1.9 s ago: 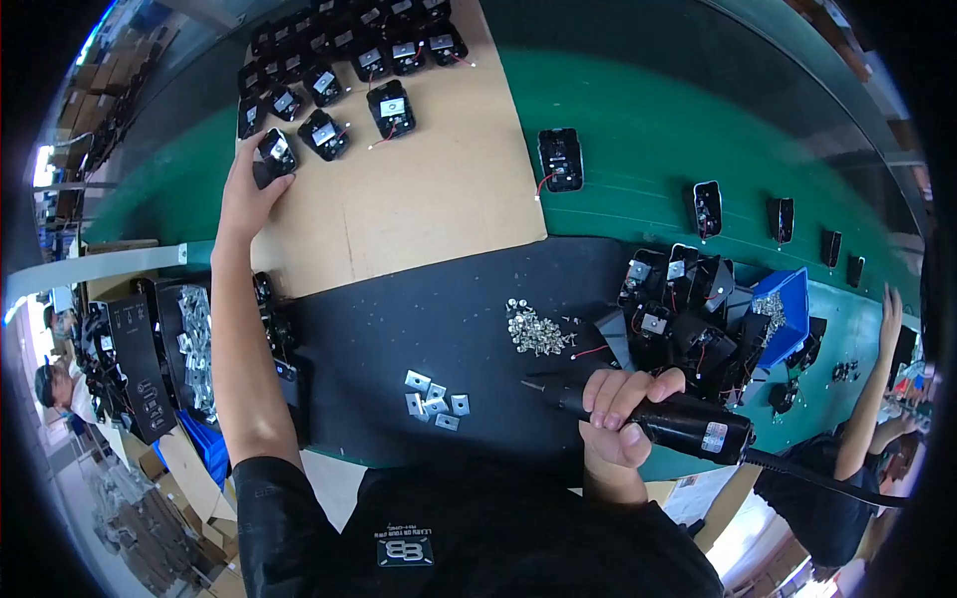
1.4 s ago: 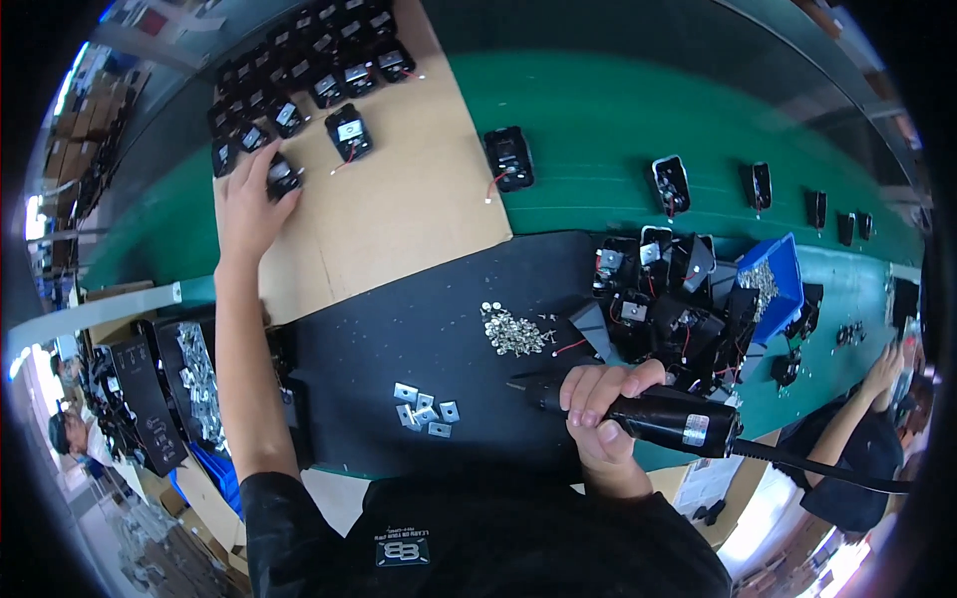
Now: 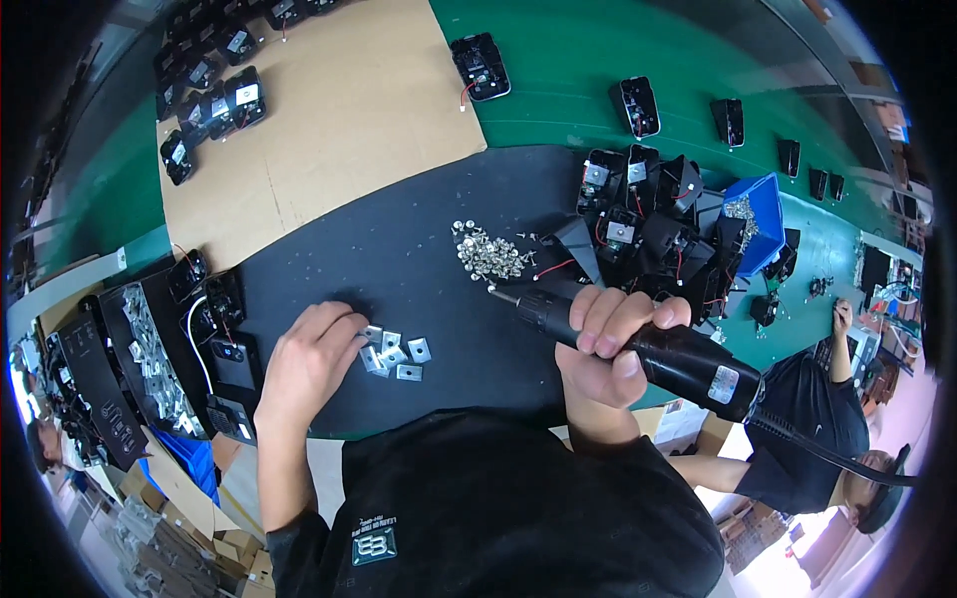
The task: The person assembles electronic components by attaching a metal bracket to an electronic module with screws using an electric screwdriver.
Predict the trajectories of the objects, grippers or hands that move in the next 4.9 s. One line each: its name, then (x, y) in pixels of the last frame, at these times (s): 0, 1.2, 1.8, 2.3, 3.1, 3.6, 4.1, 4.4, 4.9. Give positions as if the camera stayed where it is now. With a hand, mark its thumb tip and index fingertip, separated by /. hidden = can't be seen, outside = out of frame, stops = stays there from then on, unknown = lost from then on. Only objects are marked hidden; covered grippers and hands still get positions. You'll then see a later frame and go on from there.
black electric screwdriver: (643, 344) (669, 350) (653, 355) (622, 390) (565, 408) (530, 377) (526, 348) (543, 297) (540, 308)
black electronic module: (480, 67) (466, 61) (399, 296) (390, 292) (390, 292) (398, 303) (399, 302) (405, 295) (411, 291)
square metal bracket: (371, 335) (467, 53) (395, 286) (392, 291) (392, 291) (403, 291) (401, 288) (402, 282) (409, 278)
left hand: (358, 342)/(359, 323) (462, 43)/(457, 23) (391, 303)/(392, 250) (450, 364)/(445, 347) (415, 365)/(387, 297) (419, 327)/(404, 254) (419, 321)/(409, 253) (425, 318)/(408, 248) (432, 311)/(419, 246)
right hand: (628, 366)/(663, 315) (618, 363)/(663, 317) (653, 391)/(684, 325) (647, 440)/(674, 359) (543, 445)/(591, 376) (448, 383)/(512, 330) (444, 336)/(507, 313) (506, 286)/(562, 253) (464, 299)/(525, 267)

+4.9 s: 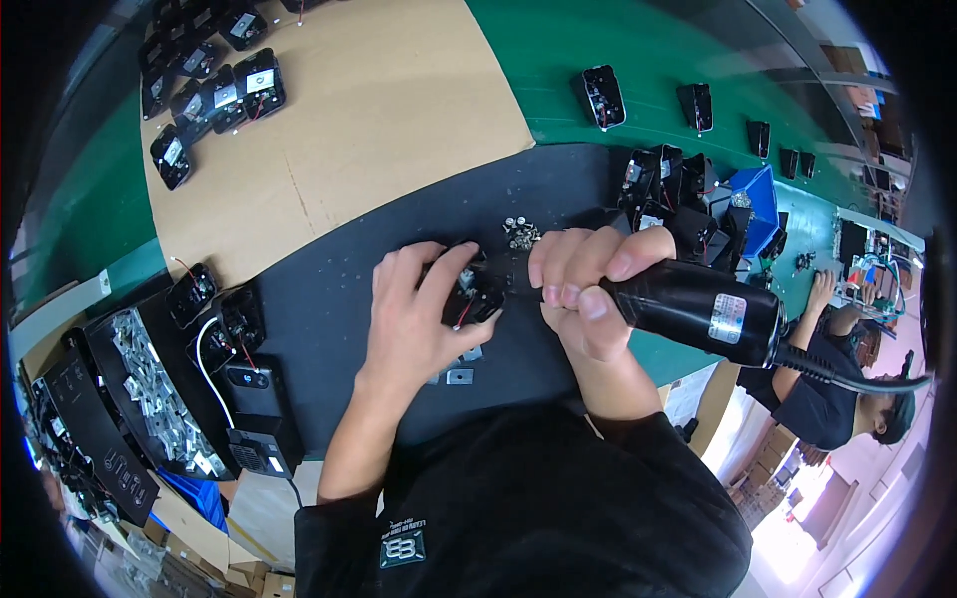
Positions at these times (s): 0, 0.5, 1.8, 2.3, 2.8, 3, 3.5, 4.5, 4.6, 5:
black electric screwdriver: (643, 299) (642, 294) (634, 276) (630, 295) (642, 287) (707, 308) (688, 323) (703, 348) (703, 349) (709, 354)
black electronic module: (470, 292) (459, 293) (457, 291) (459, 293) (461, 293) (450, 287) (337, 29) (316, 46) stops
square metal bracket: (468, 278) (456, 282) (455, 280) (457, 281) (459, 282) (448, 277) (335, 26) (314, 45) stops
square metal bracket: hidden hidden hidden hidden hidden hidden (469, 348) (457, 294) (482, 213) (544, 81)
left hand: (479, 310)/(471, 245) (473, 319)/(452, 247) (469, 320)/(452, 246) (472, 317)/(454, 244) (472, 318)/(459, 248) (455, 315)/(437, 238) (335, 56)/outside (442, 310)/(419, 303) (462, 232)/(437, 223) (527, 84)/(512, 76)
right hand: (568, 296)/(624, 262) (615, 316)/(651, 249) (624, 292)/(650, 228) (598, 319)/(637, 265) (601, 315)/(641, 246) (725, 323)/(747, 258) (677, 342)/(694, 281) (679, 376)/(711, 322) (674, 376)/(709, 325) (662, 380)/(703, 328)

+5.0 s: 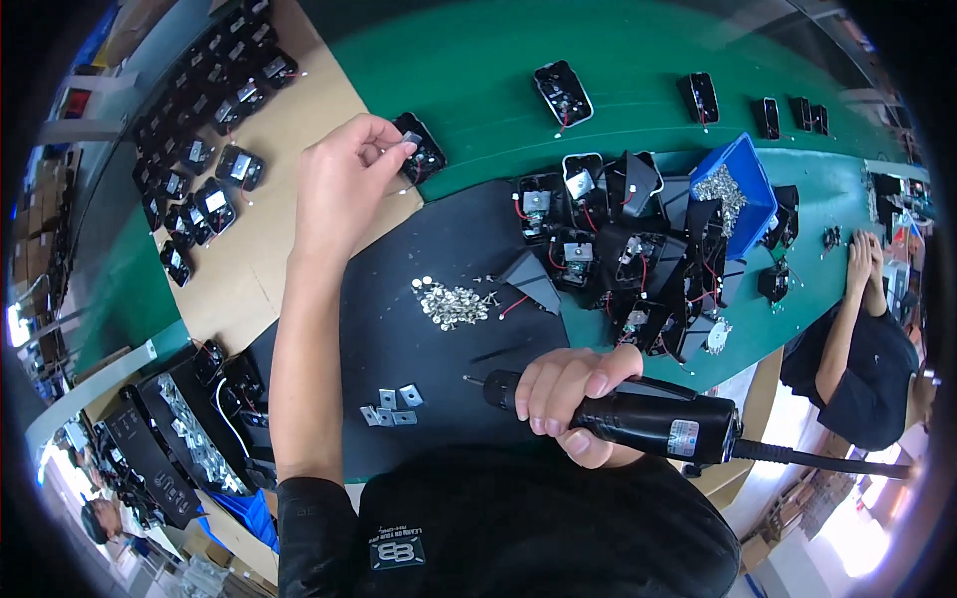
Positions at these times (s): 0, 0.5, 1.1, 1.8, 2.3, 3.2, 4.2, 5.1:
black electric screwdriver: (616, 411) (617, 407) (585, 391) (552, 444) (526, 452) (463, 446) (448, 450) (544, 387)
black electronic module: (417, 148) (402, 146) (382, 364) (385, 358) (385, 358) (391, 368) (404, 363) (392, 342)
square metal bracket: (408, 142) (404, 137) (388, 363) (388, 358) (388, 358) (394, 360) (399, 356) (380, 336)
left hand: (408, 144)/(393, 141) (400, 145)/(384, 124) (389, 358)/(378, 331) (434, 413)/(423, 401) (434, 414)/(414, 408) (422, 393)/(382, 343) (429, 383)/(397, 326) (411, 363)/(374, 302)
right hand: (556, 439)/(597, 384) (562, 440)/(597, 379) (577, 421)/(606, 350) (583, 484)/(605, 410) (546, 497)/(571, 417) (451, 477)/(480, 422) (414, 439)/(432, 421) (521, 398)/(566, 316)

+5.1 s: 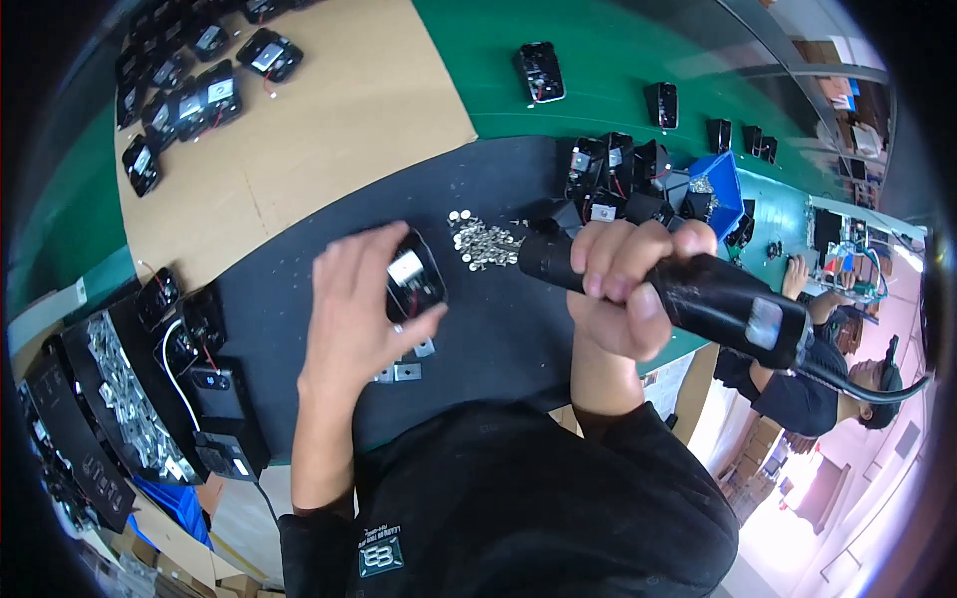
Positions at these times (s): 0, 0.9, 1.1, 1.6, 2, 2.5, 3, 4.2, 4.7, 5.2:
black electric screwdriver: (665, 287) (690, 305) (694, 305) (676, 295) (688, 306) (664, 319) (647, 330) (652, 327) (649, 331) (638, 358)
black electronic module: (413, 278) (317, 32) stops
black electronic module: (540, 72) (540, 72) (540, 72) (527, 73) (482, 78) (389, 279) (389, 279) (384, 281) (387, 300) (392, 291)
square metal bracket: (405, 268) (312, 31) (319, 27) stops
square metal bracket: hidden (369, 366) (369, 366) (369, 366) (369, 366) (369, 366) (348, 377) (380, 276) (391, 287) (393, 288)
left hand: (422, 308)/(401, 229) (329, 51)/outside (339, 50)/outside (519, 112)/(523, 37) (477, 117)/(470, 32) (377, 361)/(343, 297) (361, 389)/(341, 374) (372, 290)/(365, 273) (383, 297)/(374, 263) (451, 373)/(450, 349)
right hand: (639, 301)/(689, 227) (670, 321)/(708, 266) (679, 330)/(717, 275) (630, 293)/(677, 257) (684, 331)/(714, 275) (672, 347)/(705, 285) (656, 357)/(687, 292) (632, 351)/(662, 299) (634, 357)/(663, 292) (649, 395)/(675, 320)

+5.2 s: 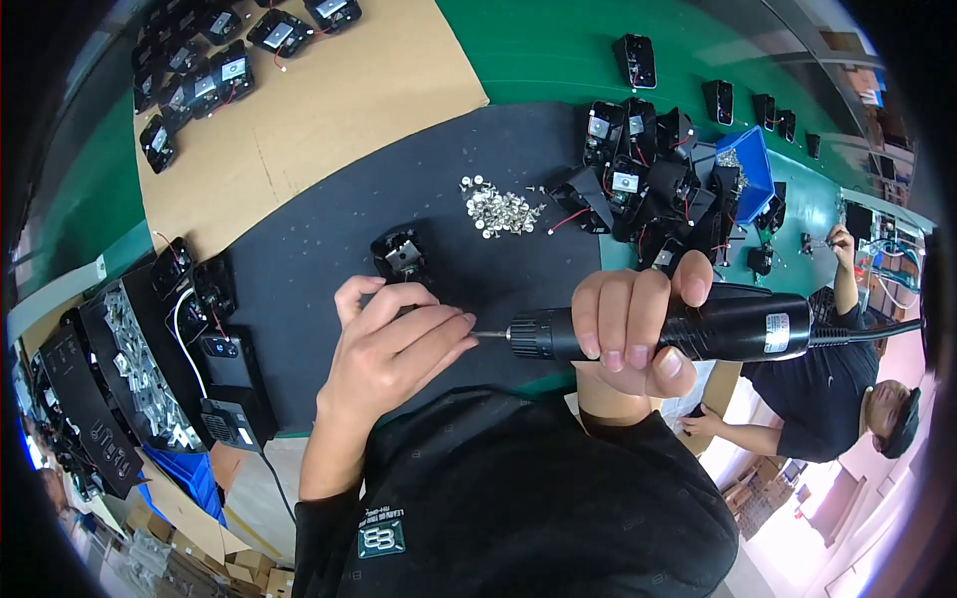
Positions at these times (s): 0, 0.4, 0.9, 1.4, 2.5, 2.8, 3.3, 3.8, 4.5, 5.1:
black electric screwdriver: (658, 330) (648, 339) (642, 336) (587, 316) (543, 337) (511, 347) (527, 329) (512, 341) (666, 314) (676, 304)
black electronic module: (401, 256) (401, 256) (401, 256) (413, 274) (413, 271) (409, 271) (412, 268) (404, 273) outside outside
black electronic module: (637, 61) (637, 61) (637, 61) (637, 61) (637, 61) (637, 61) (637, 61) (637, 61) (637, 61) (574, 57)
square metal bracket: (404, 256) (404, 256) (404, 256) (418, 262) (418, 258) (416, 259) (421, 255) (412, 260) outside outside
left hand: (462, 346)/(461, 319) (463, 348)/(455, 326) (460, 352)/(437, 301) (425, 308)/(414, 224) (432, 300)/(421, 224) (433, 305)/(420, 227) (435, 304)/(423, 226) (433, 303)/(419, 226) (410, 27)/outside (567, 87)/(586, 19)
right hand: (670, 373)/(699, 289) (659, 384)/(696, 301) (646, 388)/(683, 311) (525, 340)/(593, 279) (463, 352)/(497, 294) (439, 368)/(465, 336) (460, 361)/(458, 278) (439, 362)/(463, 331) (587, 332)/(644, 271) (598, 325)/(654, 264)

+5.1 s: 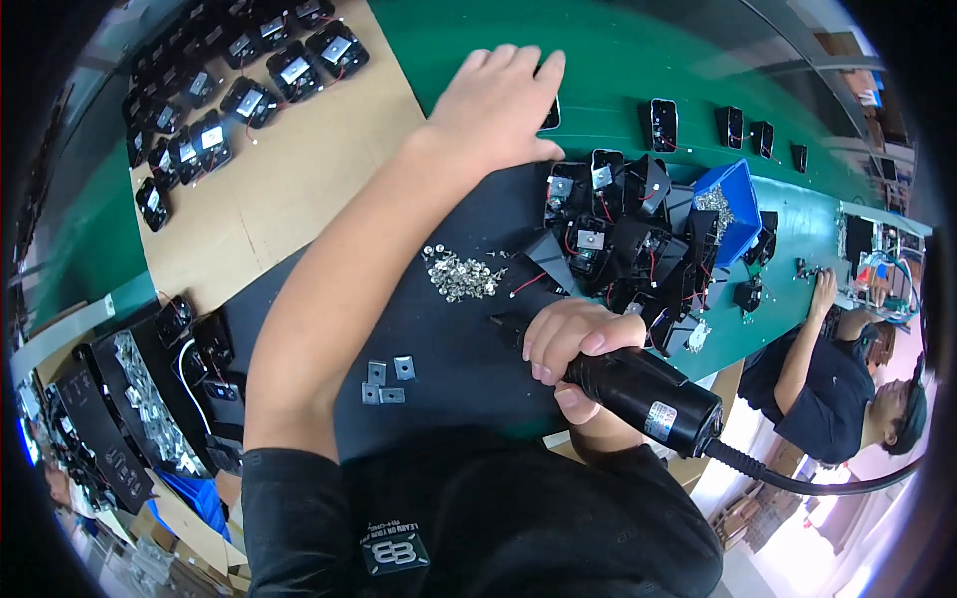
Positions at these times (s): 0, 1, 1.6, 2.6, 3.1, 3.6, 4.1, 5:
black electric screwdriver: (619, 378) (604, 358) (604, 369) (608, 372) (599, 386) (574, 421) (546, 417) (431, 388)
black electronic module: (544, 102) (333, 330) (333, 330) (348, 324) (355, 321) (355, 321) (355, 321) (365, 337)
square metal bracket: (371, 393) hidden (373, 388) (364, 346) (360, 321) (360, 321) (360, 321) (373, 323)
left hand: (537, 136)/(553, 62) (374, 393)/(370, 377) (375, 400)/(360, 383) (352, 324)/(343, 296) (400, 372)/(377, 337) (438, 387)/(423, 373) (424, 387)/(393, 349) (399, 355)/(377, 288)
right hand: (545, 392)/(592, 345) (572, 368)/(652, 300) (614, 399)/(669, 321) (607, 402)/(654, 323) (633, 425)/(665, 339) (607, 466)/(640, 382) (560, 466)/(592, 388) (392, 414)/(429, 363)

